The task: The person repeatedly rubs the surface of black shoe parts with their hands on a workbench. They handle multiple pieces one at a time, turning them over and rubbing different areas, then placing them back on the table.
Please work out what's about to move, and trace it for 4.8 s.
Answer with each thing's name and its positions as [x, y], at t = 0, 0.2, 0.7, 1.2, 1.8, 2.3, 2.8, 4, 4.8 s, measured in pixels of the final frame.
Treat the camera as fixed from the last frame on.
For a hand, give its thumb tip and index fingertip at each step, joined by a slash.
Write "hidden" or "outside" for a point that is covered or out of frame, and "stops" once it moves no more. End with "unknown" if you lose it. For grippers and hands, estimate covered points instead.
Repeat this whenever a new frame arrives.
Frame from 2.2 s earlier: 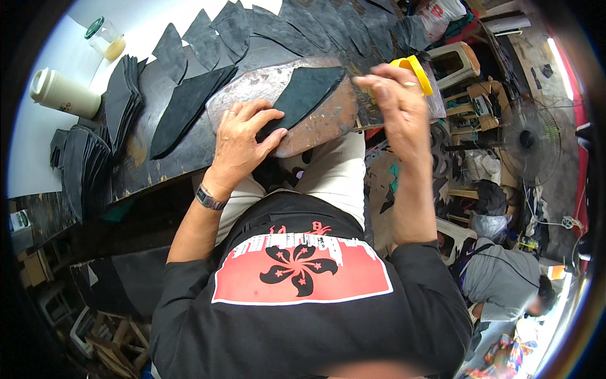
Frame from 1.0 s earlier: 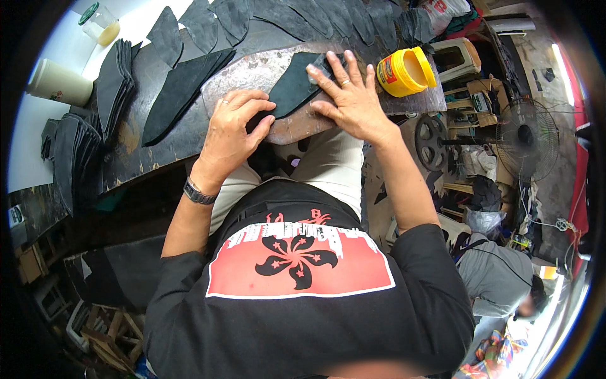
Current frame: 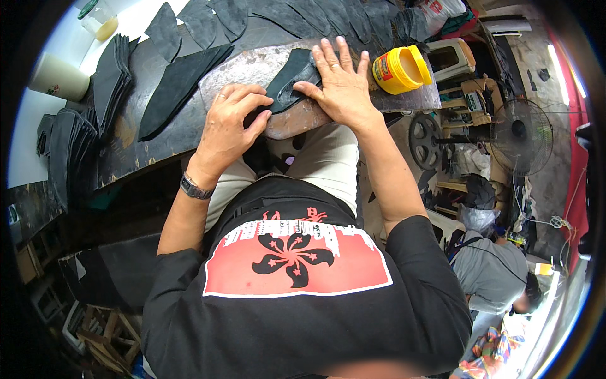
left hand: [265, 113]/[267, 101] [265, 113]/[266, 102] [265, 114]/[266, 101] [266, 115]/[265, 98] [246, 78]/[269, 74] [276, 79]/[274, 68] [278, 79]/[276, 65] [286, 72]/[289, 58] [286, 68]/[291, 64]
right hand: [294, 88]/[316, 48] [288, 91]/[298, 48] [288, 113]/[281, 73] [280, 118]/[276, 74] [266, 149]/[255, 106] [303, 86]/[311, 63] [285, 109]/[300, 63] [300, 95]/[312, 60] [380, 66]/[384, 42]

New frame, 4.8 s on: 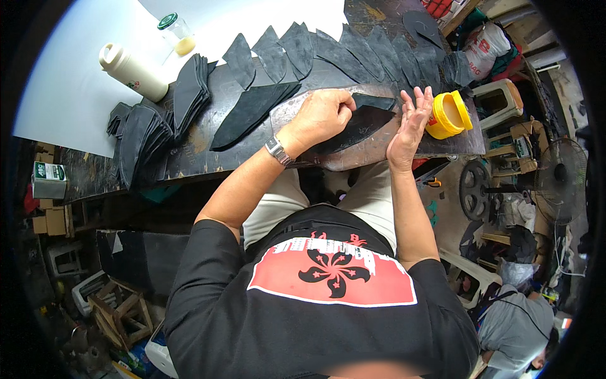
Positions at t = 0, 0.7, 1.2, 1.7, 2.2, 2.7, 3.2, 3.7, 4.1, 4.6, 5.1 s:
black leather shoe piece: [358, 118] [330, 77] [269, 43] [272, 57] stops
left hand: [345, 109]/[349, 106] [309, 69]/[312, 56] [257, 44]/[252, 35] [257, 42]/[253, 26] [332, 148]/[334, 117] [330, 148]/[331, 135] [331, 145]/[332, 133] [328, 144]/[330, 134] [321, 141]/[327, 132] stops
right hand: [423, 111]/[429, 88] [416, 112]/[422, 89] [396, 105]/[411, 86] [407, 107]/[412, 87] [428, 123]/[432, 113] [445, 119]/[456, 120] [411, 119]/[403, 109] [360, 124]/[391, 99] [370, 122]/[394, 99] [339, 167]/[343, 126] [354, 127]/[379, 98]

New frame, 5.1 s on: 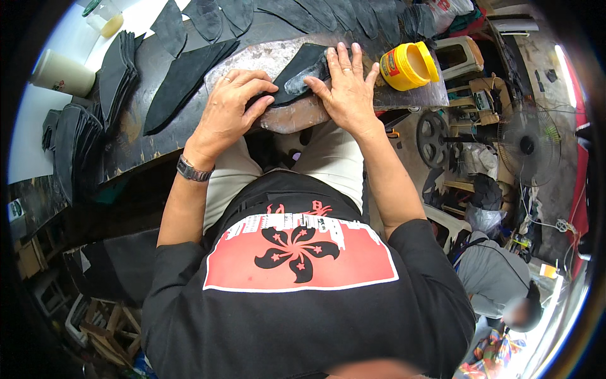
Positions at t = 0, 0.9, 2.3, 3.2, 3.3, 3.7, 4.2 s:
black leather shoe piece: [304, 71] [304, 71] [304, 71] [304, 71] [304, 71] [304, 71] [318, 70]
left hand: [270, 103]/[271, 90] [264, 107]/[269, 96] [261, 68]/[278, 69] [268, 76]/[274, 71] [278, 79]/[275, 71] [292, 65]/[286, 49] [294, 65]/[298, 51]
right hand: [304, 82]/[331, 49] [301, 93]/[293, 60] [272, 146]/[265, 112] [279, 142]/[275, 114] [323, 93]/[306, 81] [315, 101]/[313, 69] [331, 70]/[350, 51]

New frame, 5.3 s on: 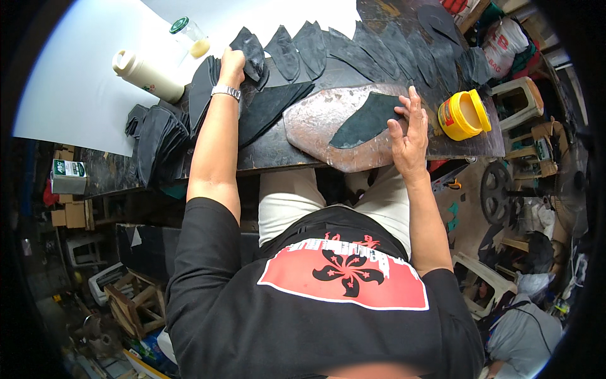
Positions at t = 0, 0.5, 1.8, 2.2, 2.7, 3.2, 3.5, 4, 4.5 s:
black leather shoe piece: [250, 53] [253, 58] [248, 66] stops
black leather shoe piece: [367, 120] [367, 120] [367, 120] [368, 136] [335, 119] [320, 119] [322, 112] [348, 119] [349, 129]
stack of black leather pieces: [265, 108] [265, 108] [265, 112] [318, 107] [299, 125] [297, 133] [317, 118] [345, 115] [347, 122]
left hand: [239, 53]/[238, 44] [239, 55]/[228, 43] [265, 118]/[253, 106] [322, 106]/[311, 94] [305, 84]/[318, 97] [310, 97]/[322, 99] [320, 110]/[317, 102] [328, 132]/[336, 101] [320, 136]/[325, 111]
right hand: [387, 120]/[410, 89] [390, 124]/[411, 89] [394, 111]/[389, 82] [398, 141]/[373, 101] [351, 118]/[321, 67] [350, 106]/[328, 46] [344, 94]/[340, 56] [372, 120]/[360, 79] [382, 124]/[374, 81]

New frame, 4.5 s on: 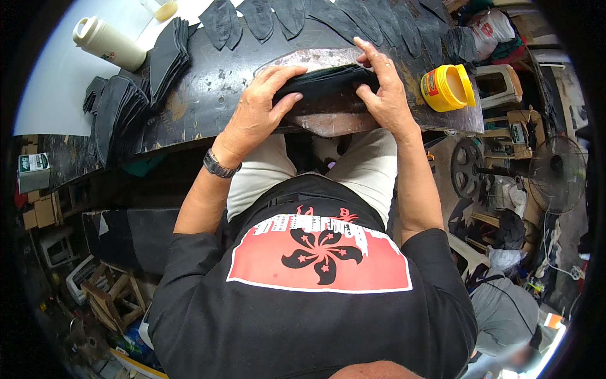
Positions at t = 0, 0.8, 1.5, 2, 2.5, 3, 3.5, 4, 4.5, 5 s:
black leather shoe piece: [327, 92] [331, 72] [337, 76] [336, 78] [336, 77] [348, 76] stops
stack of black leather pieces: [326, 83] [331, 73] [337, 78] [336, 80] [336, 80] [348, 79] [345, 82] stops
left hand: [295, 98]/[303, 71] [300, 89]/[299, 65] [307, 92]/[307, 66] [302, 91]/[303, 81] [307, 106]/[303, 81] [318, 104]/[320, 70] [321, 106]/[317, 85] [314, 87]/[318, 78] [319, 88]/[324, 75] [320, 87]/[324, 77]
right hand: [362, 89]/[358, 43] [368, 75]/[377, 29] [374, 88]/[375, 44] [367, 93]/[364, 44] [367, 90]/[368, 47] [384, 86]/[378, 45] [386, 85]/[389, 49] [442, 87]/[447, 95] [446, 109]/[459, 108] [386, 78]/[382, 65]

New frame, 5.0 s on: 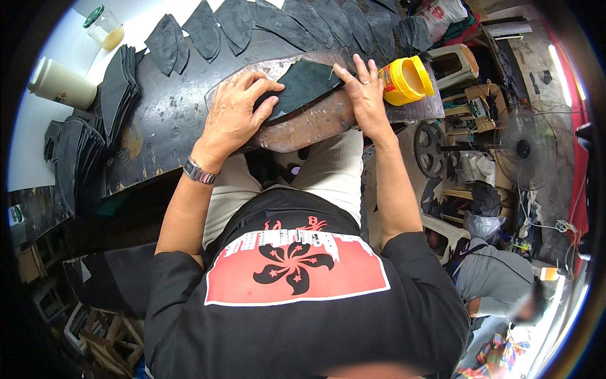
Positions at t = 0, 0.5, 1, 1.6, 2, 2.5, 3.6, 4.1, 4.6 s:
left hand: [274, 101]/[277, 89] [275, 101]/[278, 88] [266, 105]/[275, 88] [270, 105]/[271, 89] [271, 107]/[263, 97] [272, 107]/[263, 97] [261, 122]/[264, 94] [266, 66]/[284, 66] [271, 73]/[281, 70]
right hand: [341, 80]/[335, 67] [302, 121]/[313, 97] [304, 121]/[305, 80] [302, 103]/[320, 66] [291, 101]/[297, 61] [284, 125]/[298, 78] [276, 125]/[283, 76] [266, 133]/[264, 92] [272, 145]/[264, 123]

